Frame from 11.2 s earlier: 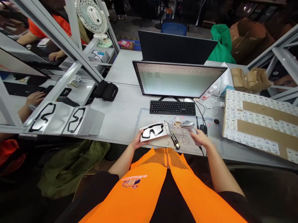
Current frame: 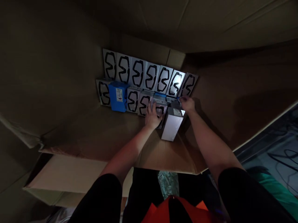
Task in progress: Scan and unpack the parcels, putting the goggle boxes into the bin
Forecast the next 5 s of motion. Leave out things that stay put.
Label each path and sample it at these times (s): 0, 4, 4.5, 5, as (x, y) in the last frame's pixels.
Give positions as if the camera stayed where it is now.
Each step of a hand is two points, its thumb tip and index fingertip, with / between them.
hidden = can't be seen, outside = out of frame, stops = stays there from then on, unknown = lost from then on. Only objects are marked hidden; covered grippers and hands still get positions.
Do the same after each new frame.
white goggle box: (173, 123) (171, 112) (153, 79) (134, 46)
left hand: (163, 114)/(157, 101) (170, 99)/(167, 94) unknown
right hand: (179, 98)/(179, 98) (185, 75)/(190, 63) (182, 77)/(189, 63) (183, 73)/(188, 59)

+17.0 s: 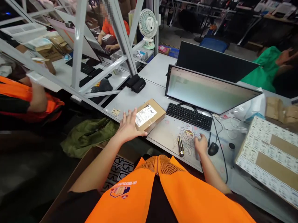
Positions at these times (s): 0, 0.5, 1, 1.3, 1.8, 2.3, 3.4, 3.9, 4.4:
grey barcode scanner: (197, 137) (208, 147) (216, 146) (197, 151) (179, 145) (203, 136) (207, 136) stops
small brown cardboard parcel: (149, 116) (151, 115) (171, 138) (167, 136) (165, 134) (164, 136) (165, 143) (173, 137) (174, 137)
black and yellow utility knife: (181, 146) (181, 146) (181, 146) (181, 146) (181, 146) (181, 146) (181, 145) (195, 146) (192, 138)
left hand: (146, 134)/(134, 109) (148, 130)/(138, 108) (166, 156)/(163, 134) (165, 150)/(159, 132) (155, 140)/(149, 139) (157, 137)/(154, 137) (160, 155)/(151, 137) (166, 142)/(161, 126) (167, 127)/(165, 128)
right hand: (195, 135)/(198, 132) (194, 150)/(203, 147) (204, 148)/(204, 149) (190, 152)/(189, 151) (175, 146)/(174, 140) (197, 140)/(202, 137) (180, 142)/(181, 139) (190, 136)/(186, 138) (188, 139)/(186, 134)

